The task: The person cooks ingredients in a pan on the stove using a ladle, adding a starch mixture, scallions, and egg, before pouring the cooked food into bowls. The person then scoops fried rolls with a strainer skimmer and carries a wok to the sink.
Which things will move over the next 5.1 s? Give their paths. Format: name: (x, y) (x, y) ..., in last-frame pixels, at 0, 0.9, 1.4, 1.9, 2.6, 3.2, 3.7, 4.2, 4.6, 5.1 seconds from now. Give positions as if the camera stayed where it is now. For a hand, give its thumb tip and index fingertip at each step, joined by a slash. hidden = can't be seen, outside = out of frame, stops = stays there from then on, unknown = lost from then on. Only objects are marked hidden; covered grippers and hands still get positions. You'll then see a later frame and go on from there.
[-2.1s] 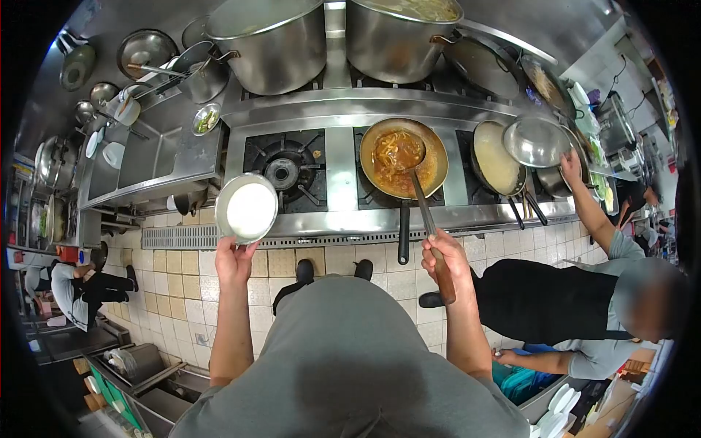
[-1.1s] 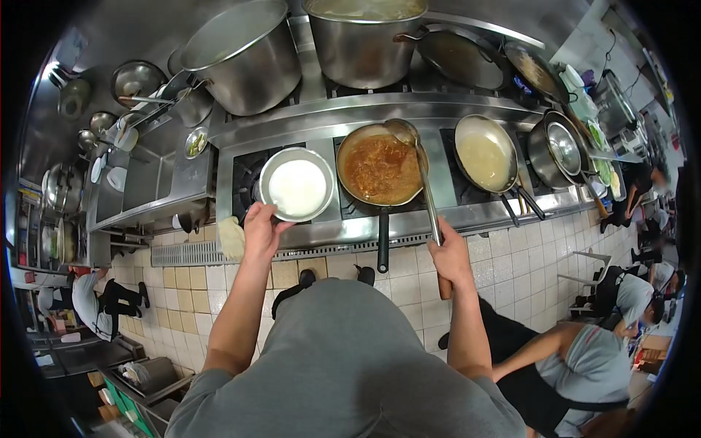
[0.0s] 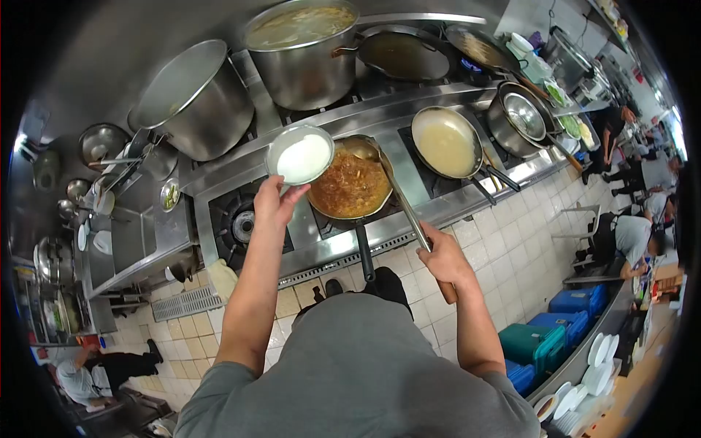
steel bowl of white starch mixture: (300, 154) (348, 328) outside outside hidden hidden hidden hidden hidden hidden
long ladle with wooden handle: (402, 203) (433, 185) (440, 215) (399, 210) (408, 204) (367, 216) (356, 222) (345, 210) (361, 222) (400, 207)
small steel bowl: (170, 194) (170, 194) (170, 194) (170, 194) (170, 194) (169, 196) (168, 189) (164, 191) (171, 194) (285, 165)
left hand: (282, 175)/(282, 172) (364, 354)/(352, 345) outside outside (265, 332)/(264, 329) (171, 200)/(175, 196) (173, 197)/(176, 195) (167, 196)/(169, 196) (172, 214)/(173, 213) (283, 185)/(284, 185)
right hand: (422, 249)/(420, 219) (464, 208)/(447, 201) (465, 223)/(446, 209) (418, 222)/(406, 207) (434, 219)/(428, 219) (375, 276)/(387, 257) (355, 297)/(360, 282) (346, 289)/(352, 273) (365, 288)/(373, 272) (425, 263)/(424, 249)

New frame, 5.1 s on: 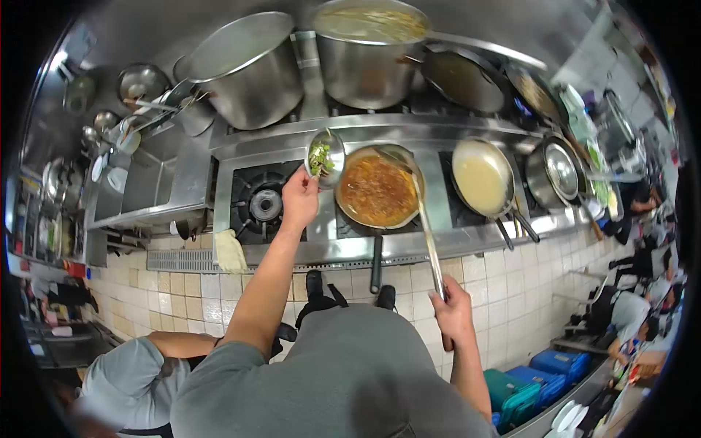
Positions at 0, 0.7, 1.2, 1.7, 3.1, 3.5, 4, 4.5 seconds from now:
long ladle with wooden handle: (426, 230) (448, 237) (452, 239) (458, 255) (635, 241) (646, 221) (645, 192) (647, 174)
small steel bowl: (324, 157) (379, 168) (365, 173) (334, 173) (626, 239) (636, 215) (633, 183) (641, 170)
left hand: (317, 176)/(318, 176) (367, 185)/(367, 177) (347, 182)/(345, 181) (325, 192)/(323, 189) (605, 203)/(602, 203) (596, 151)/(596, 154) (587, 144)/(583, 143) (638, 178)/(635, 177)
right hand: (435, 291)/(438, 277) (457, 280)/(459, 272) (459, 287)/(462, 278) (465, 294)/(465, 285) (626, 254)/(625, 249) (639, 230)/(638, 226) (639, 193)/(638, 192) (643, 178)/(642, 176)

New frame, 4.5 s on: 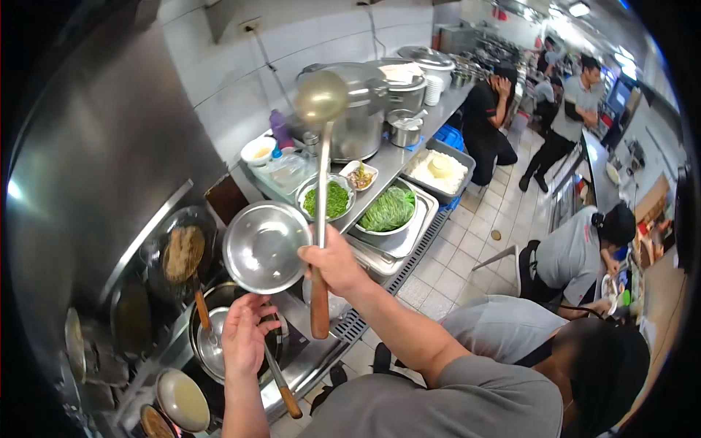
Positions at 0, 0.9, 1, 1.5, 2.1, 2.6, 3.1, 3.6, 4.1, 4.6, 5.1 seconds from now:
long ladle with wooden handle: (321, 203) (463, 179) (484, 181) (514, 145) (504, 107) (492, 59) (460, 42) (447, 51) stops
small steel bowl: (267, 247) (288, 214) (295, 208) (428, 133) (472, 102) (466, 98) (455, 90) (445, 65) (441, 60) stops
left hand: (246, 306)/(257, 292) (267, 233)/(274, 228) (277, 225)/(283, 222) (418, 139)/(420, 139) (464, 105)/(467, 107) (471, 102)/(469, 102) (466, 93)/(460, 94) (456, 65)/(449, 67) (452, 61)/(445, 62) (450, 58)/(445, 58) (449, 57)/(444, 57)
right hand: (300, 242)/(305, 232) (453, 193)/(452, 189) (475, 194)/(474, 192) (514, 156)/(512, 155) (517, 113)/(509, 114) (499, 66)/(492, 64) (460, 46)/(459, 46) (449, 55)/(449, 56) stops

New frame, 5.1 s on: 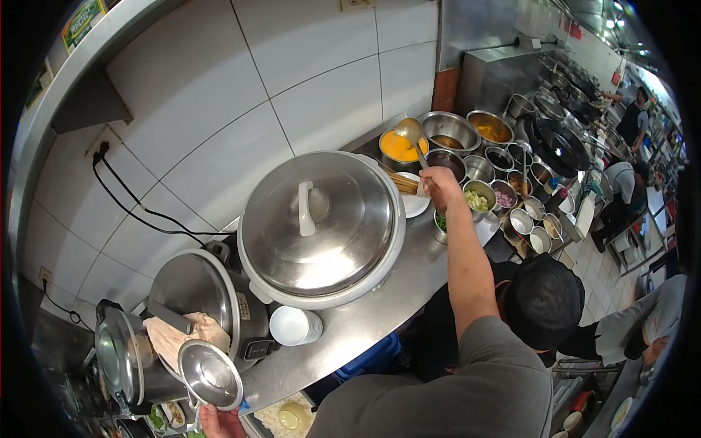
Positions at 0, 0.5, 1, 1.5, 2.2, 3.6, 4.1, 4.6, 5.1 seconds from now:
long ladle with wooden handle: (423, 162) (427, 153) (427, 159) (425, 158) (430, 136) (408, 135) (199, 359) outside hidden
small steel bowl: (209, 374) (215, 371) (213, 375) (211, 380) (253, 317) (363, 101) (161, 252) outside outside
left hand: (210, 407)/(207, 392) (214, 404)/(211, 388) (213, 406)/(210, 394) (213, 411)/(209, 392) (236, 351)/(241, 339) (364, 109)/(366, 109) (166, 255)/(168, 250) outside/(133, 437) outside
right hand: (422, 171)/(424, 174) (429, 158)/(430, 161) (425, 169)/(427, 173) (425, 165)/(428, 169) (438, 136)/(438, 140) (427, 135)/(408, 141) (241, 385)/(214, 364) outside unknown

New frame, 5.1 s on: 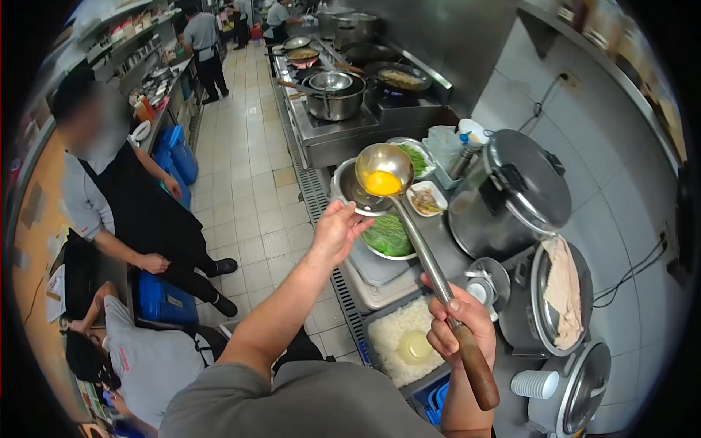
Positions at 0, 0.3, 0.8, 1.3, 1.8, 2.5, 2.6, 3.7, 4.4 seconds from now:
long ladle with wooden handle: (424, 257) (306, 157) (262, 76) (251, 43) (268, 32) (282, 38) (277, 39) (273, 44) (266, 27)
small steel bowl: (360, 188) (288, 145) (247, 87) (243, 56) (268, 44) (247, 40) (244, 37) (201, 52) hidden
left hand: (354, 200)/(359, 200) (279, 154)/(279, 156) (241, 94)/(242, 93) (239, 60)/(241, 59) (261, 47)/(264, 47) (240, 41)/(241, 41) (237, 38)/(239, 38) (200, 53)/(200, 54) (233, 61)/(233, 64)
right hand: (456, 298)/(430, 276) (322, 180)/(313, 177) (268, 79)/(265, 86) (254, 41)/(251, 47) (268, 32)/(268, 34) (276, 41)/(277, 42) (271, 41)/(272, 42) (269, 46)/(271, 48) (260, 29)/(265, 30)

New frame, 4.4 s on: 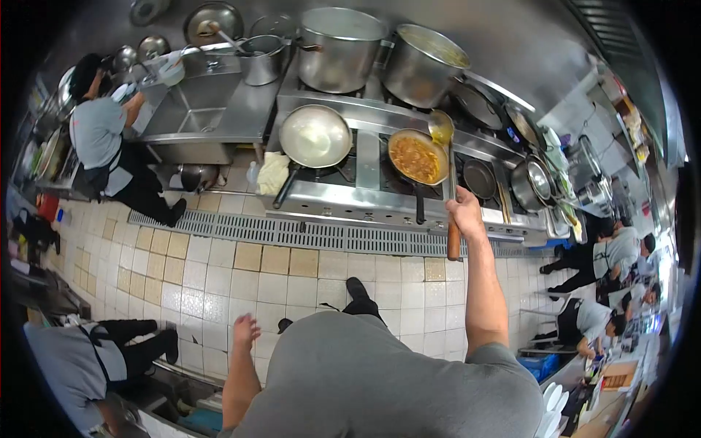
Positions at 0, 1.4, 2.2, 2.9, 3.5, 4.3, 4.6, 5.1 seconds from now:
long ladle with wooden handle: (452, 178) (474, 181) (468, 186) (446, 190) (454, 217) (502, 353) (518, 372) (532, 374)
black-handled frying pan of brown sauce: (417, 158) (420, 160) (420, 162) (419, 161) (436, 192) (503, 306) (519, 332) (535, 346)
left hand: (246, 315)/(248, 314) (434, 201)/(431, 210) (434, 193)/(432, 200) (416, 196)/(411, 196) (415, 234)/(411, 230) (475, 339)/(473, 334) (492, 351)/(492, 346) (517, 340)/(517, 337)
right hand: (446, 198)/(448, 188) (481, 212)/(482, 196) (473, 206)/(474, 192) (442, 213)/(446, 205) (449, 249)/(457, 237) (494, 366)/(490, 370) (505, 387)/(503, 386) (522, 380)/(527, 380)

